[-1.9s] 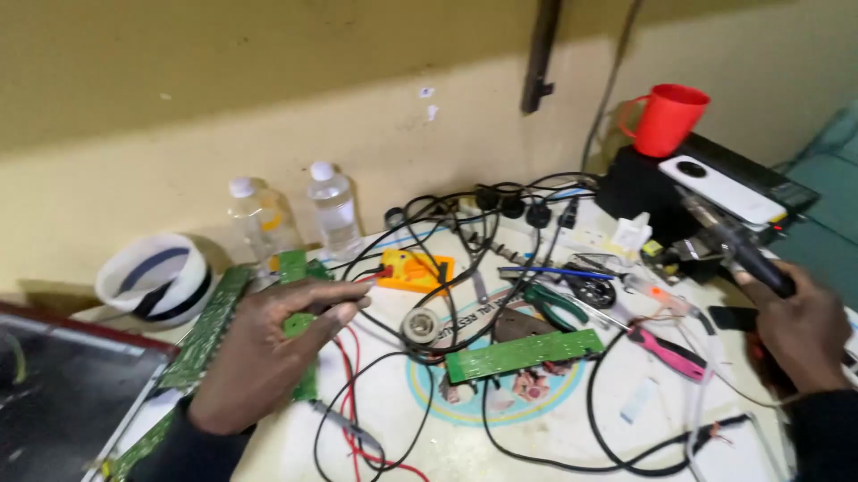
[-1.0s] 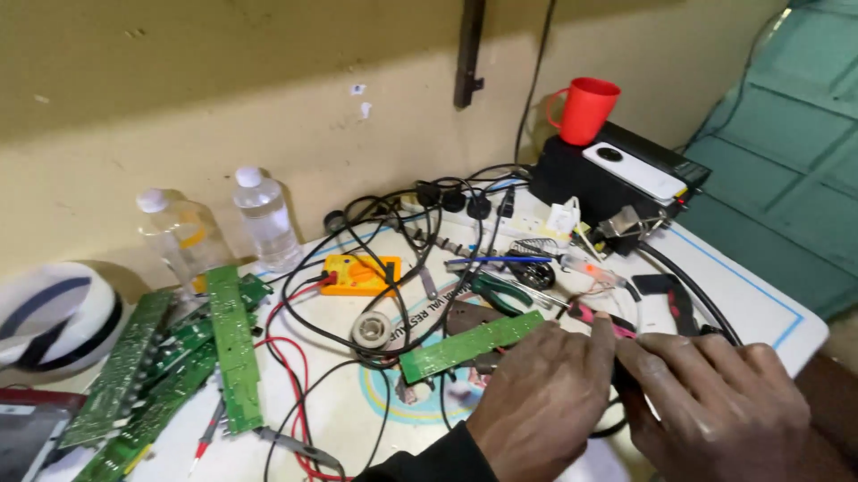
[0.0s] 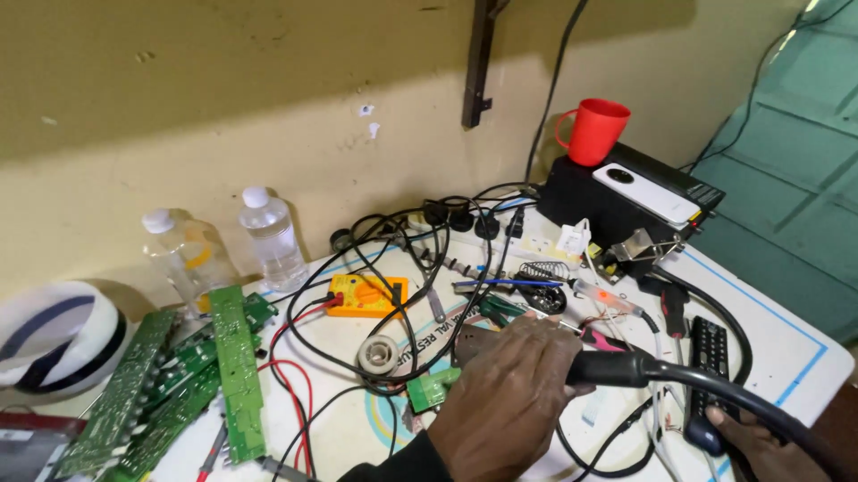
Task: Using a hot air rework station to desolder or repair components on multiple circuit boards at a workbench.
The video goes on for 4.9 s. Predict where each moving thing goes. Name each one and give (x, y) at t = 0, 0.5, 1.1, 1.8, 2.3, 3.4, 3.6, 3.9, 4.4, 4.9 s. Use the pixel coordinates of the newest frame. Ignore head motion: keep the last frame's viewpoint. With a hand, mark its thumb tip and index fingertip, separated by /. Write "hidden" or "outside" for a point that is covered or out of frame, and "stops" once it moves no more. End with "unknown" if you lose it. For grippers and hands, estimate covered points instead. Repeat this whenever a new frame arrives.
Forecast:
black hot air gun: (583, 366) (526, 316) (484, 291) (531, 301) (590, 299) (538, 293) (537, 290) (507, 281) (507, 289) (511, 287)
long green circuit board: (434, 388) (434, 388) (434, 388) (434, 388) (469, 362) (354, 326) (359, 339) (391, 335) (419, 343) (421, 343)
black remote control: (708, 382) (680, 374) stops
left hand: (589, 383)/(578, 343) (527, 338)/(530, 298) (462, 299)/(469, 256) (389, 323)/(422, 340) (473, 386)/(474, 348) (377, 348)/(377, 308) (398, 348)/(386, 313) (429, 351)/(423, 319) (433, 344)/(448, 329) (427, 338)/(448, 327)
right hand: (711, 404)/(734, 427) (574, 408)/(580, 384) (499, 280)/(492, 276) (502, 304)/(492, 300) (560, 295)/(553, 297) (522, 277)/(525, 251) (508, 274)/(525, 237) (473, 291)/(507, 236) (460, 313)/(502, 246) (464, 313)/(505, 246)

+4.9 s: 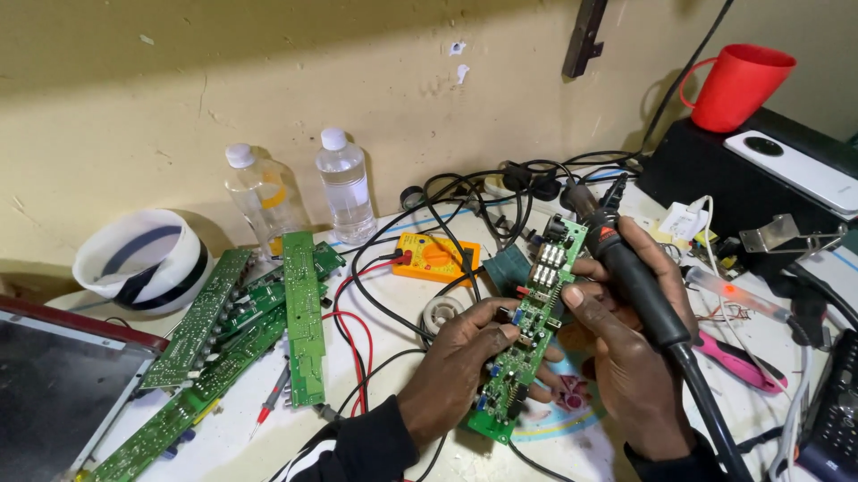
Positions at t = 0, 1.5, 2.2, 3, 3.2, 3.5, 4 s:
black hot air gun: (633, 274) (697, 299) (746, 306) (753, 295) (789, 296) (819, 315) (816, 322)
long green circuit board: (530, 328) (477, 292) (514, 376) (532, 366) (527, 363) (517, 381) (517, 381)
teal and brown flat plate: (507, 270) (507, 270) (507, 270) (507, 270) (507, 270) (544, 291) hidden
left hand: (521, 322)/(543, 312) (486, 283)/(492, 271) (529, 364)/(529, 350) (545, 413)/(522, 343) (543, 377)/(522, 331) (536, 294)/(536, 284) (580, 313)/(568, 325)
right hand: (568, 299)/(626, 224) (706, 289)/(682, 270) (784, 281)/(744, 295) (787, 269)/(742, 280) (836, 279)/(781, 283) outside/(826, 304) outside/(797, 303)

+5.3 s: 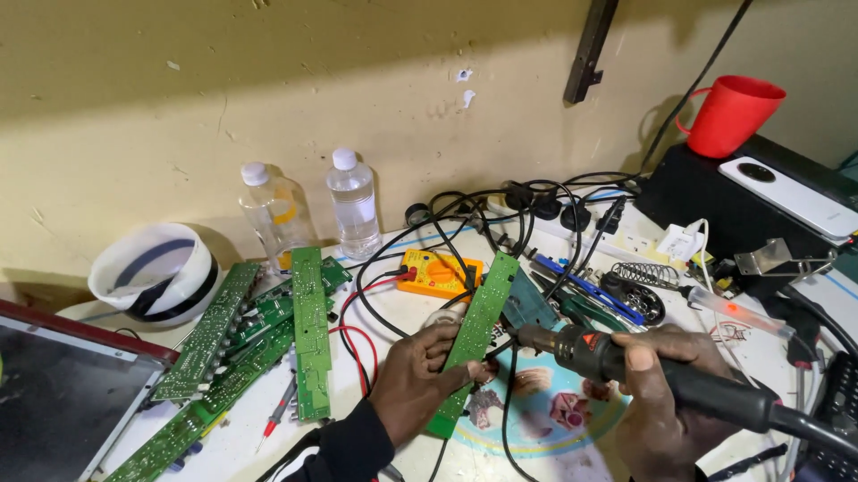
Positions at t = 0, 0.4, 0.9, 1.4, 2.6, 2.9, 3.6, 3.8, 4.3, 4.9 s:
black hot air gun: (646, 372) (626, 368) (625, 367) (623, 359) stops
left hand: (479, 364)/(465, 326) (477, 355)/(477, 332) (480, 355)/(481, 332) stops
right hand: (640, 349)/(635, 346) (614, 343)/(614, 339) (614, 339)/(616, 341) (615, 332)/(615, 339) stops

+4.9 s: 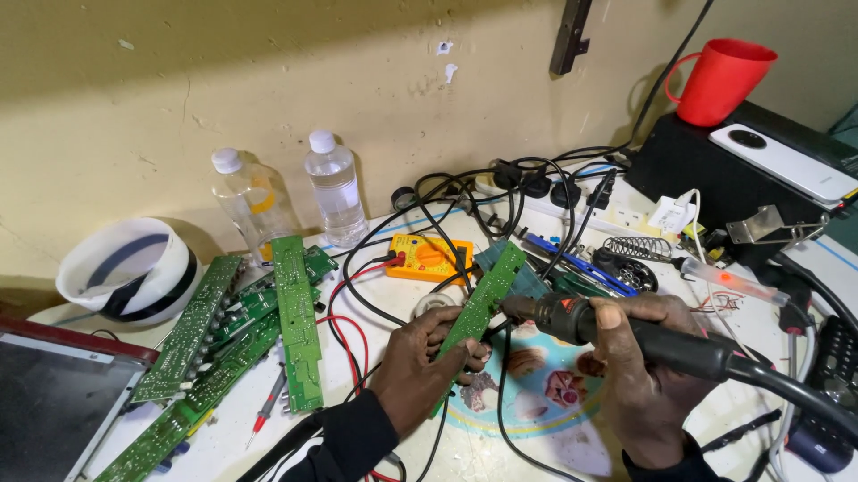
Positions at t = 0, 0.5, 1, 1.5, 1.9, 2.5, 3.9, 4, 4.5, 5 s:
left hand: (473, 339)/(475, 315) (474, 341)/(473, 314) (474, 341)/(473, 314) (476, 341)/(474, 316) (485, 350)/(473, 315) (486, 362)/(474, 317) stops

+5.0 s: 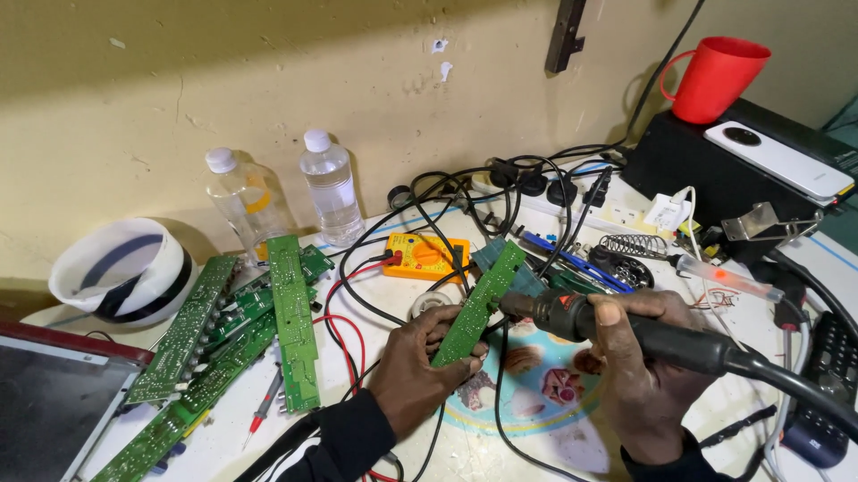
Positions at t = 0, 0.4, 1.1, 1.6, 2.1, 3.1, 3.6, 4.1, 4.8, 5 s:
black hot air gun: (619, 329) (623, 328) (623, 331) (645, 337) (632, 337) (648, 335) (657, 338) stops
long green circuit board: (472, 321) (473, 321) (473, 320) (474, 320) (474, 321) (484, 322) (487, 324) (484, 329) stops
left hand: (481, 358)/(472, 315) (483, 359)/(475, 316) (483, 357)/(471, 311) (478, 360)/(477, 319) (480, 361)/(479, 319) (481, 347)/(479, 297) (475, 332)/(477, 295) (468, 321)/(484, 297) (472, 327)/(486, 300) (474, 325)/(488, 300)
right hand: (608, 303)/(603, 307) (614, 302)/(611, 305) (615, 303)/(607, 306) (644, 304)/(648, 319) (627, 306)/(621, 314) (649, 303)/(648, 316) (663, 309)/(663, 320) (661, 306)/(659, 319) (653, 311)/(651, 317) (655, 313)/(652, 319)

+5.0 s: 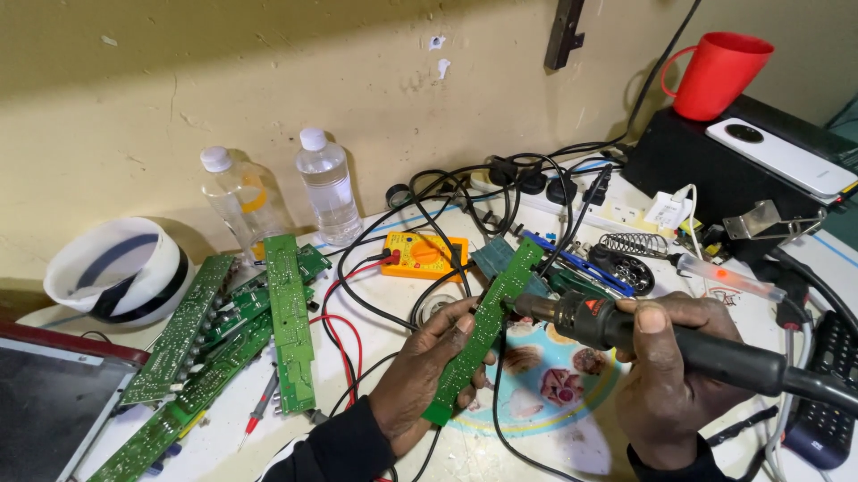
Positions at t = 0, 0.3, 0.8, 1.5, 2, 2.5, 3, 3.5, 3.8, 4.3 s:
left hand: (469, 324)/(484, 299) (469, 324)/(482, 296) (469, 325)/(480, 296) (462, 323)/(472, 300) (454, 313)/(482, 316) (453, 311)/(479, 325) (455, 314)/(480, 311) stops

